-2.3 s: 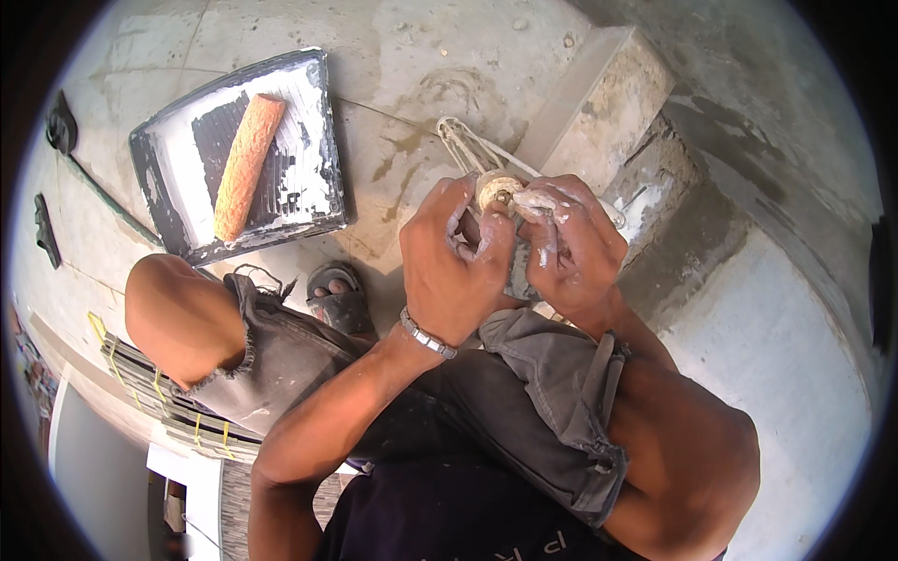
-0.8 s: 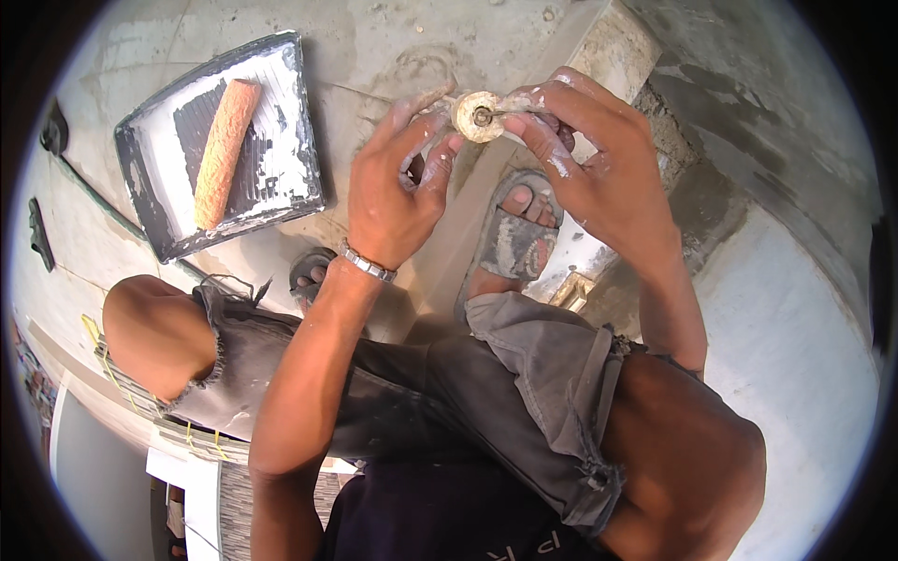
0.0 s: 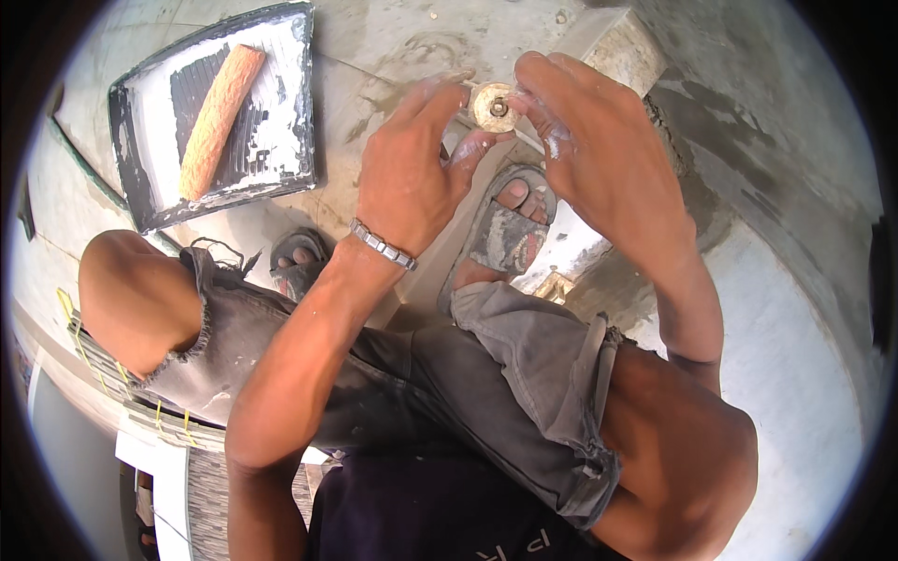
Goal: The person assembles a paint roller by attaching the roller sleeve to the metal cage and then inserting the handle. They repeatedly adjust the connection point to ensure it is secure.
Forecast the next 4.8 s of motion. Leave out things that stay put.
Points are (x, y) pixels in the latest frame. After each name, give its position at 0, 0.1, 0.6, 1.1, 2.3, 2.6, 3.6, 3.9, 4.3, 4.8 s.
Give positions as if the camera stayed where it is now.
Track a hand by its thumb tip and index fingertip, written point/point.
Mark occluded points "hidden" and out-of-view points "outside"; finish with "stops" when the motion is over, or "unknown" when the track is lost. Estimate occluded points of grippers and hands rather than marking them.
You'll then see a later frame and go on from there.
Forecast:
paint roller frame with wire cage, round end cap and white handle: (495, 108) (496, 112) (500, 108) (486, 105) (500, 76) (493, 84) (488, 110) (488, 108) (489, 105) (478, 118)
thin metal nail: hidden hidden hidden (558, 123) hidden hidden hidden hidden hidden (536, 128)
left hand: (484, 138)/(467, 101) (476, 138)/(466, 103) (474, 132)/(475, 90) (470, 141)/(452, 102) (473, 114)/(453, 92) (459, 115)/(450, 87) (449, 128)/(451, 100) (451, 124)/(455, 98) (473, 135)/(454, 104) (476, 137)/(450, 121)
right hand: (547, 122)/(530, 85) (542, 117)/(527, 83) (532, 104)/(524, 73) (537, 123)/(557, 124) (548, 98)/(552, 86) (542, 103)/(552, 92) (518, 126)/(528, 134) (522, 130)/(525, 125) (524, 129)/(540, 124) (522, 140)/(533, 122)

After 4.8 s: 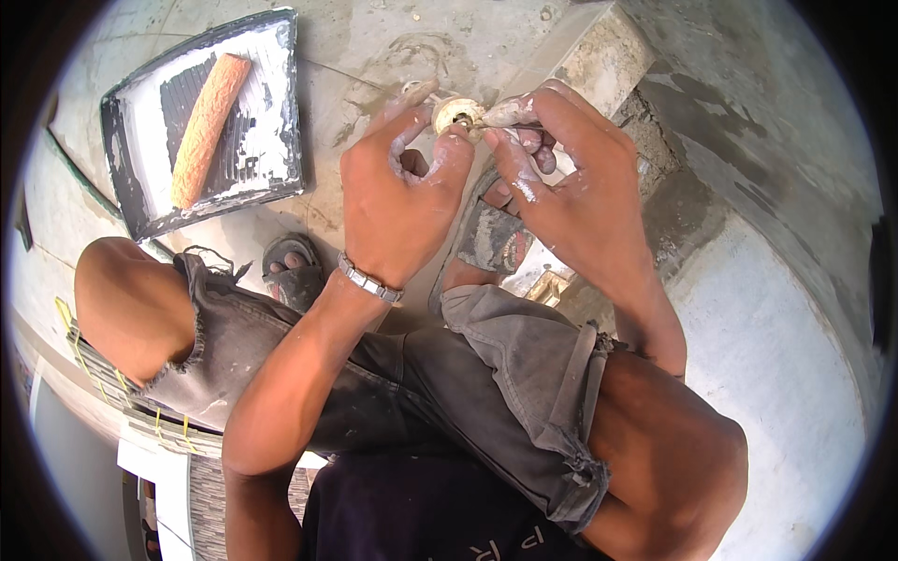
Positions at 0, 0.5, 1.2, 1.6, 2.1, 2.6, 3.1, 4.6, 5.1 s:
paint roller frame with wire cage, round end cap and white handle: (459, 119) (451, 140) (452, 158) (450, 159) (455, 147) (456, 116) (456, 112) (476, 100) (477, 94)
thin metal nail: (516, 128) (511, 146) (502, 161) hidden hidden hidden hidden hidden hidden
left hand: (458, 139)/(433, 123) (446, 157)/(434, 147) (444, 182)/(438, 156) (446, 181)/(446, 145) (448, 172)/(450, 132) (431, 144)/(435, 99) (415, 133)/(421, 106) (441, 121)/(435, 92) (442, 114)/(430, 93)
right hand: (502, 140)/(514, 122) (487, 154)/(496, 144) (482, 164)/(507, 159) (485, 164)/(505, 159) (485, 153)/(492, 138) (517, 104)/(521, 113) (500, 125)/(498, 108) (499, 116)/(499, 100) (498, 117)/(500, 100)

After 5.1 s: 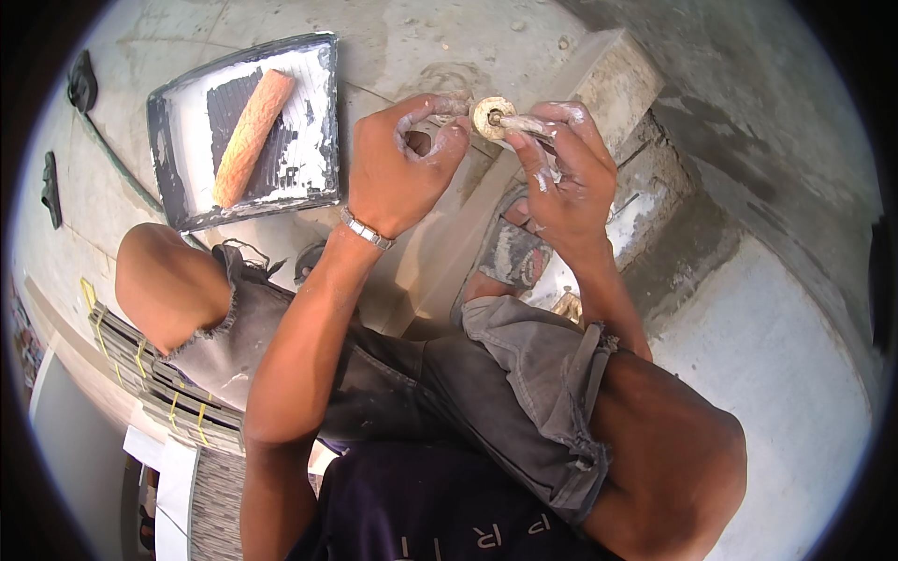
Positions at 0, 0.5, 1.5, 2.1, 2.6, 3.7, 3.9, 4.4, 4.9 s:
paint roller frame with wire cage, round end cap and white handle: (494, 118) (476, 126) (476, 138) (477, 140) (471, 140) (468, 146) (459, 141) (466, 155) (468, 180)
left hand: (464, 135)/(455, 116) (455, 130)/(455, 109) (468, 144)/(450, 128) (465, 164)/(455, 123) (437, 160)/(445, 137) (441, 161)/(430, 135) (448, 157)/(432, 122) (442, 152)/(441, 129) (442, 171)/(453, 148)
right hand: (511, 138)/(513, 123) (496, 143)/(500, 127) (517, 137)/(519, 120) (508, 146)/(507, 130) (514, 134)/(500, 125) (461, 171)/(485, 176) (469, 166)/(490, 158) (518, 152)/(528, 153) (528, 183)/(530, 168)

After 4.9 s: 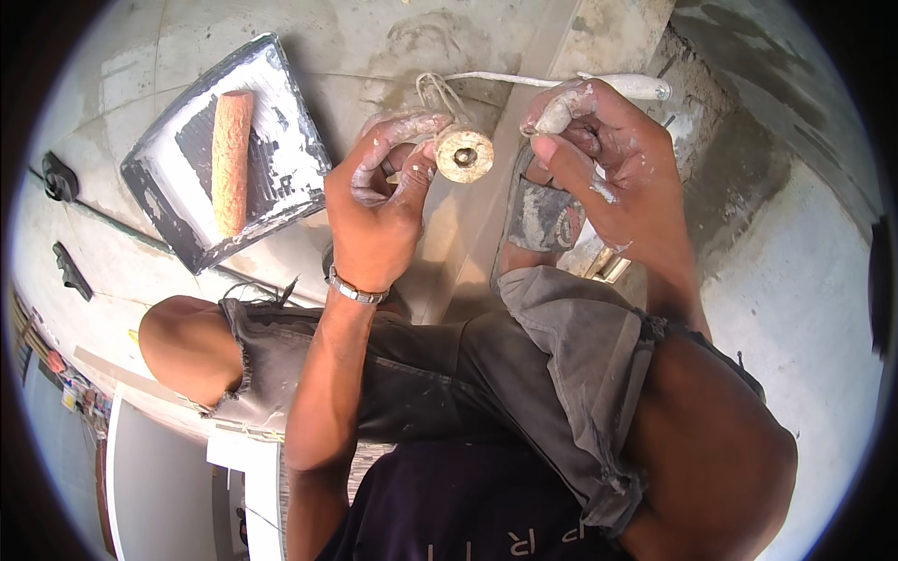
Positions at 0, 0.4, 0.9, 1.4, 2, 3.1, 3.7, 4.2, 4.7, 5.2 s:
paint roller frame with wire cage, round end cap and white handle: (464, 154) (485, 166) (490, 138) (489, 142) (487, 127) (479, 120) (478, 105) stops
thin metal nail: hidden hidden hidden hidden hidden hidden hidden (547, 88) (511, 101) (509, 114)
left hand: (431, 151)/(437, 120) (447, 154)/(450, 120) (455, 146)/(445, 101) (447, 147)/(448, 95) (440, 131)/(453, 86) (440, 141)/(458, 79) (431, 131)/(452, 76) (441, 137)/(444, 75) (424, 140)/(447, 73) (440, 130)/(450, 78)
right hand: (538, 145)/(537, 125) (532, 172)/(526, 131) (535, 179)/(536, 150) (519, 172)/(516, 153) (513, 163)/(515, 138) (498, 141)/(504, 116) (479, 133)/(498, 89) (590, 87)/(573, 76) (528, 109)/(528, 109) (525, 132)/(524, 105)

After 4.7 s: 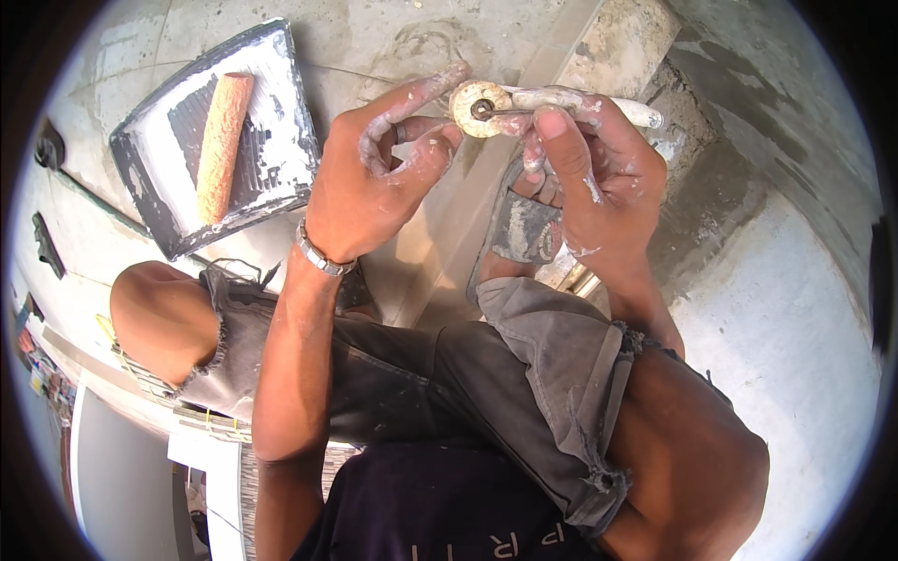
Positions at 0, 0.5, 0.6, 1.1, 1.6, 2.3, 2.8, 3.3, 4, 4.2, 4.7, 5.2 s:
paint roller frame with wire cage, round end cap and white handle: (481, 108) (481, 106) (480, 106) (481, 115) (477, 121) (480, 106) (479, 105) (480, 107) (473, 104) (474, 109) (477, 131) (475, 132)
thin metal nail: (516, 111) (513, 123) (512, 115) (513, 126) (503, 132) (507, 112) (508, 112) (500, 117) (494, 112) (504, 118) (501, 133) (498, 148)
left hand: (425, 140)/(454, 79) (442, 132)/(456, 84) (439, 130)/(458, 84) (472, 124)/(465, 82) (454, 143)/(467, 88) (472, 133)/(460, 75) (470, 134)/(457, 79) (459, 136)/(450, 83) (472, 140)/(453, 94) (465, 135)/(447, 100) (471, 156)/(457, 118) (442, 135)/(455, 114)
right hand: (533, 120)/(530, 120) (527, 141)/(528, 117) (522, 139)/(535, 117) (521, 138)/(531, 117) (527, 136)/(520, 116) (542, 121)/(531, 103) (545, 124)/(530, 103) (528, 144)/(525, 113) (533, 129)/(527, 106) (529, 131)/(533, 111) (518, 149)/(526, 123) (525, 165)/(526, 143)

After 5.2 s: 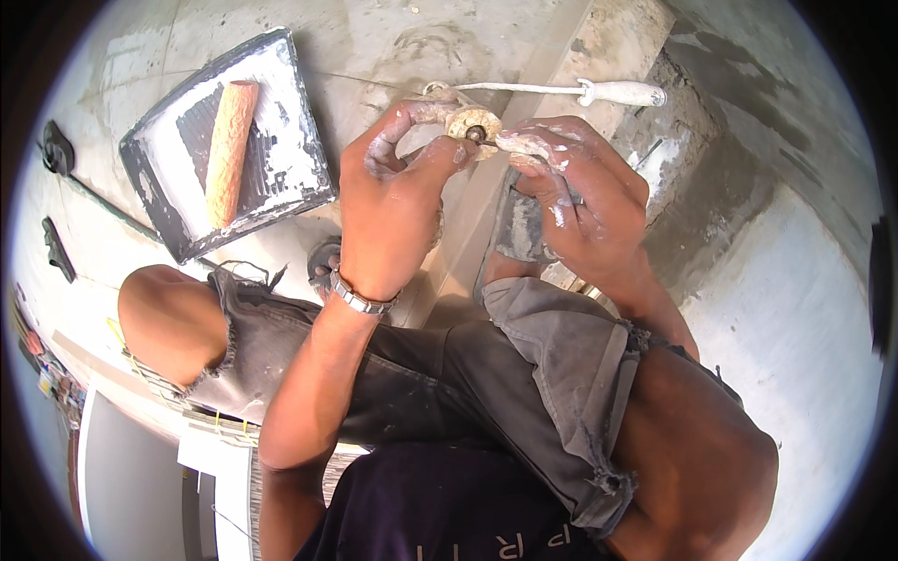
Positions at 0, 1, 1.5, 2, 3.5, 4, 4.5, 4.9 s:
paint roller frame with wire cage, round end cap and white handle: (473, 130) (474, 122) (480, 113) (477, 135) (482, 110) (482, 102) (488, 100) (489, 92)
thin metal nail: (494, 144) (493, 130) (516, 101) hidden (500, 100) (509, 102) (518, 103) (525, 105)
left hand: (440, 134)/(452, 114) (482, 155)/(465, 107) (462, 125)/(460, 86) (465, 146)/(454, 115) (462, 142)/(443, 88) (497, 137)/(465, 78) (499, 138)/(470, 77) (498, 125)/(466, 59)
right hand: (522, 161)/(521, 138) (521, 141)/(525, 116) (530, 115)/(539, 91) (514, 140)/(520, 116) (544, 128)/(527, 86) (536, 128)/(500, 84) (533, 118)/(506, 83) (540, 113)/(539, 93)

